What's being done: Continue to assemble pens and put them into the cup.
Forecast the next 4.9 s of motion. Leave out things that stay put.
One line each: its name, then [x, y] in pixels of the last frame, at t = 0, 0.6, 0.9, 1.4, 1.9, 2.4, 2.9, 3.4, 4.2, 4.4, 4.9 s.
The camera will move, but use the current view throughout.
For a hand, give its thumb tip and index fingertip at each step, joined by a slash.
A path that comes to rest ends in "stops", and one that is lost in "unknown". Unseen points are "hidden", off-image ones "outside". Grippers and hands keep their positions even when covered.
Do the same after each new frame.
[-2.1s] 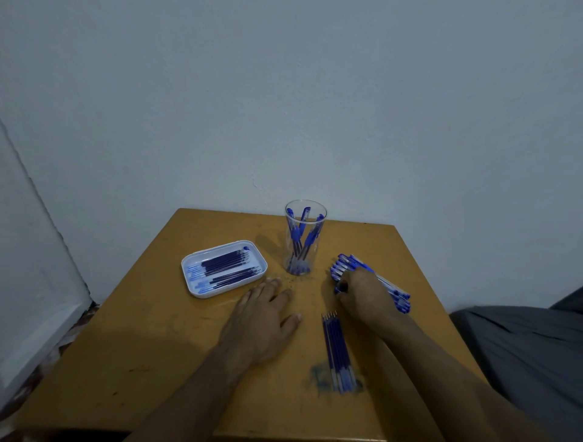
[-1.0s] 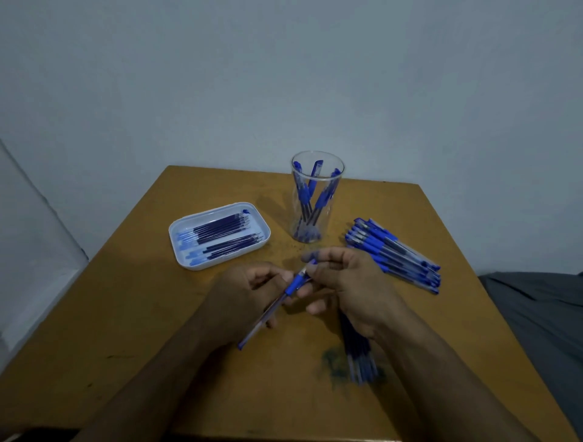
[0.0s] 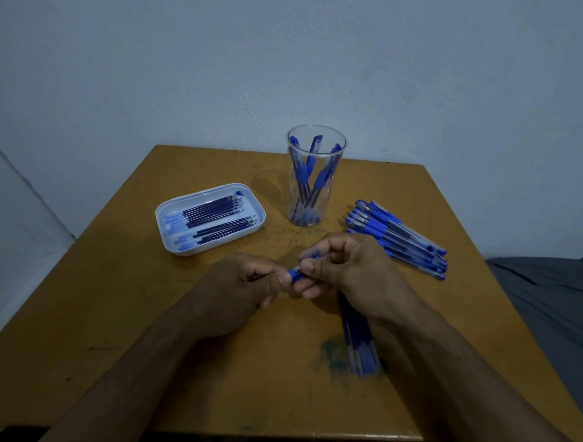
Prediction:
clear pen with blue grip: [293, 274] [285, 263] [268, 243] [281, 266] [288, 275] [288, 271] [289, 272] [286, 269] [280, 257] [281, 259] [283, 264]
blue pen cap: [312, 262] [316, 247] [311, 260] [301, 273] stops
metal pen tip cone: hidden [297, 254] [276, 230] [298, 256] [302, 269] [302, 264] [302, 267] [307, 257] [293, 292] stops
blue ink refill: hidden hidden hidden hidden hidden hidden hidden hidden [296, 246] [298, 247] [310, 246]
left hand: [289, 272]/[298, 290] [283, 261]/[294, 275] [261, 248]/[274, 236] [279, 275]/[282, 264] [284, 283]/[290, 272] [282, 276]/[288, 274] [282, 276]/[287, 274] [281, 274]/[286, 271] [274, 264]/[277, 260] [276, 265]/[278, 261] [280, 272]/[283, 268]
right hand: [305, 265]/[303, 262] [317, 244]/[317, 244] [304, 266]/[301, 257] [311, 257]/[303, 256] [302, 251]/[305, 274] [301, 248]/[303, 267] [303, 254]/[306, 272] [310, 253]/[310, 258] [291, 289]/[285, 282] [289, 286]/[288, 277] [328, 230]/[317, 238]

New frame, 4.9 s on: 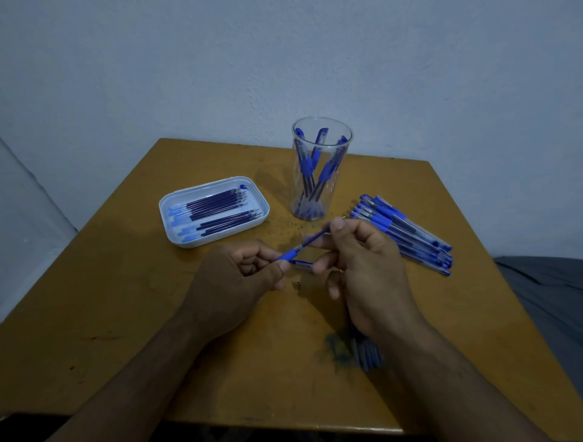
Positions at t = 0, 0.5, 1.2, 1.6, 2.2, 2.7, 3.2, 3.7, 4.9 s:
clear pen with blue grip: [287, 256] [288, 257] [291, 260] [291, 260] [291, 259] [191, 201] [103, 194] [110, 193] [292, 247]
blue ink refill: [314, 238] [366, 226] [383, 310] [378, 314] [375, 317] hidden hidden hidden hidden
left hand: [285, 264]/[287, 260] [285, 264]/[287, 264] [288, 266]/[290, 266] [289, 267]/[291, 266] [287, 265]/[290, 264] [189, 206]/[192, 209] [103, 193]/[107, 199] [114, 194]/[111, 199] [291, 256]/[295, 252]
right hand: [333, 222]/[322, 231] [377, 210]/[376, 212] [372, 275]/[366, 280] [370, 276]/[366, 276] [364, 276]/[367, 275] [251, 233]/[253, 226] [202, 224]/[204, 211] [204, 226]/[199, 221] [333, 223]/[327, 219]

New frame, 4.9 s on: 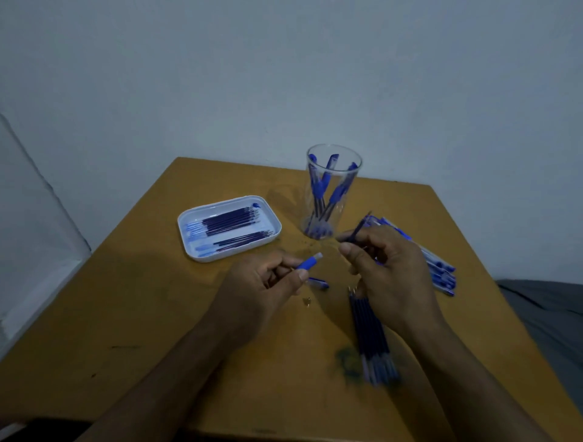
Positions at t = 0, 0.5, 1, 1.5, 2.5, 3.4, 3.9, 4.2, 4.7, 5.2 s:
clear pen with blue grip: [307, 264] [311, 268] [310, 268] [313, 271] [313, 271] [315, 275] [316, 277] [315, 278] [287, 250] [293, 250]
blue pen cap: [318, 283] [318, 283] [318, 283] [318, 283] [318, 283] [318, 283] [318, 283] [318, 283] [318, 283] [326, 268]
metal pen tip cone: [307, 302] [307, 302] [307, 302] [307, 302] [342, 255] [333, 267] [330, 271] [330, 272] [301, 235] [308, 235]
blue ink refill: [355, 232] [371, 231] [372, 233] [355, 246] [329, 262] hidden hidden hidden hidden hidden
left hand: [305, 272]/[310, 269] [308, 277]/[313, 270] [308, 277]/[312, 269] [310, 280]/[316, 272] [306, 278]/[312, 274] [310, 283]/[319, 276] [312, 286]/[319, 275] [313, 289]/[316, 276] [286, 260]/[290, 250] [285, 263]/[294, 246]
right hand: [345, 242]/[340, 239] [357, 238]/[349, 240] [355, 241]/[347, 244] [348, 244]/[340, 256] [353, 248]/[350, 244] [335, 268]/[331, 262] [332, 256]/[333, 279] [331, 263]/[330, 269] [317, 272]/[320, 258] [324, 269]/[322, 263]

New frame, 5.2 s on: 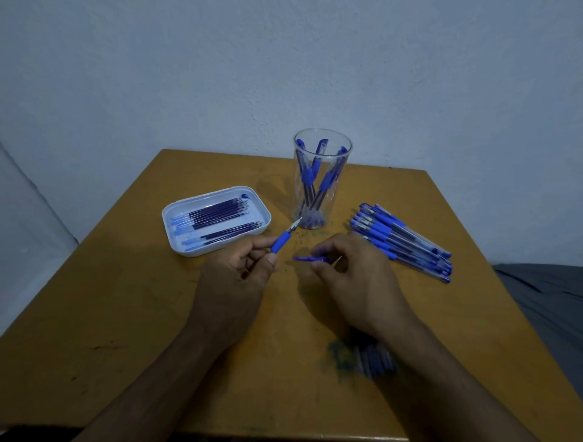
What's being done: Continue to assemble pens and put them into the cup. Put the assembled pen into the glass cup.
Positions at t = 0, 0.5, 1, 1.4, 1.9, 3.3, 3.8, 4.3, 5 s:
clear pen with blue grip: [281, 242] [301, 253] [304, 255] [302, 259] [326, 237] [313, 181] hidden hidden hidden
blue pen cap: [313, 259] [340, 229] [331, 242] [328, 248] [385, 204] hidden hidden hidden hidden
metal pen tip cone: [296, 224] [323, 241] hidden hidden hidden hidden hidden hidden hidden
left hand: [273, 255]/[282, 237] [293, 267]/[295, 247] [293, 268]/[298, 246] [288, 269]/[295, 250] [300, 276]/[289, 225] [302, 262]/[295, 230] [303, 263]/[297, 234] [304, 264]/[297, 234] [301, 258]/[301, 244]
right hand: [315, 259]/[312, 254] [349, 228]/[351, 225] [337, 239]/[338, 233] [329, 244]/[333, 239] [351, 219]/[367, 201] [319, 133]/[317, 146] [376, 244]/[373, 239] [377, 250]/[375, 245] [323, 248]/[322, 245]

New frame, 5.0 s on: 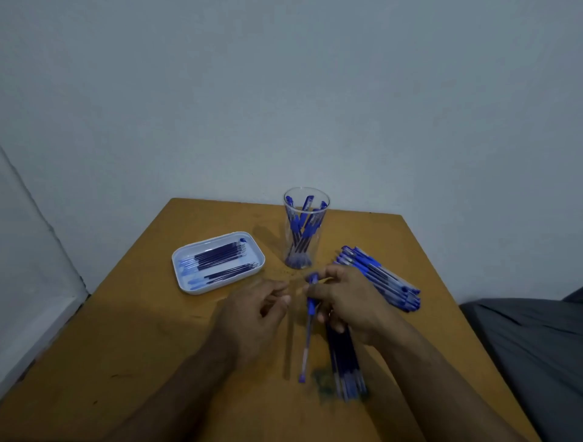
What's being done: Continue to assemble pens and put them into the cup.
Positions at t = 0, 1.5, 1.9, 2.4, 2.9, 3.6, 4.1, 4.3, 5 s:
clear pen with blue grip: [308, 328] [290, 302] [269, 283] [275, 291] [283, 308] [284, 305] [284, 305] [282, 303] [279, 295]
blue pen cap: [312, 282] [314, 282] [302, 297] [287, 313] [292, 316] stops
metal pen tip cone: hidden [300, 296] [276, 275] [285, 281] [294, 302] [298, 297] [294, 298] [301, 290] [291, 327]
left hand: [289, 295]/[290, 283] [291, 299]/[293, 320] [269, 282]/[276, 311] [274, 294]/[281, 292] [285, 312]/[290, 306] [282, 309]/[290, 307] [282, 309]/[288, 307] [280, 306]/[286, 305] [278, 298]/[284, 299]
right hand: [306, 287]/[307, 284] [311, 279]/[313, 279] [303, 294]/[300, 294] [297, 301]/[296, 300] [293, 290]/[297, 306] [297, 297]/[297, 293] [296, 291]/[299, 302] [302, 289]/[298, 290] [287, 323]/[288, 317]

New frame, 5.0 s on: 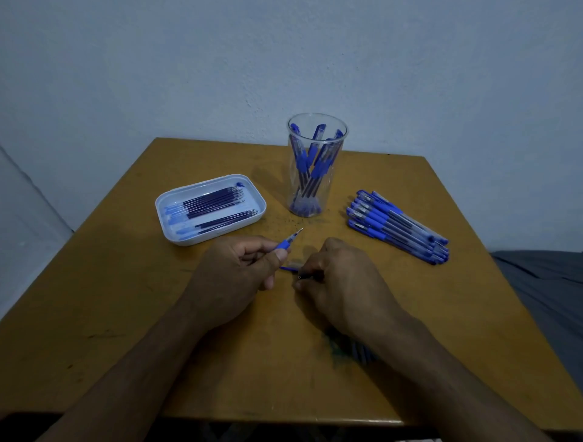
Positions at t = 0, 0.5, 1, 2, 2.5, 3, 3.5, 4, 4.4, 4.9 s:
clear pen with blue grip: [283, 245] [284, 249] [291, 245] [293, 248] [294, 249] [295, 250] [289, 242] [126, 190] [97, 190] [118, 194]
blue ink refill: [297, 233] [300, 236] [315, 227] [385, 301] [381, 306] [377, 309] [376, 309] hidden hidden hidden
left hand: [282, 249]/[290, 250] [281, 256]/[287, 258] [283, 252]/[293, 258] [287, 253]/[294, 260] [288, 254]/[294, 262] [289, 255]/[295, 265] [280, 249]/[288, 257] [125, 197]/[142, 198] [94, 197]/[110, 197] [116, 201]/[129, 201]
right hand: [293, 277]/[294, 270] [297, 256]/[294, 256] [326, 220]/[317, 224] [365, 259]/[366, 259] [365, 267]/[367, 262] [372, 283]/[367, 273] [364, 276]/[365, 266] [206, 208]/[205, 199] [192, 227]/[193, 218] [193, 226]/[192, 218]

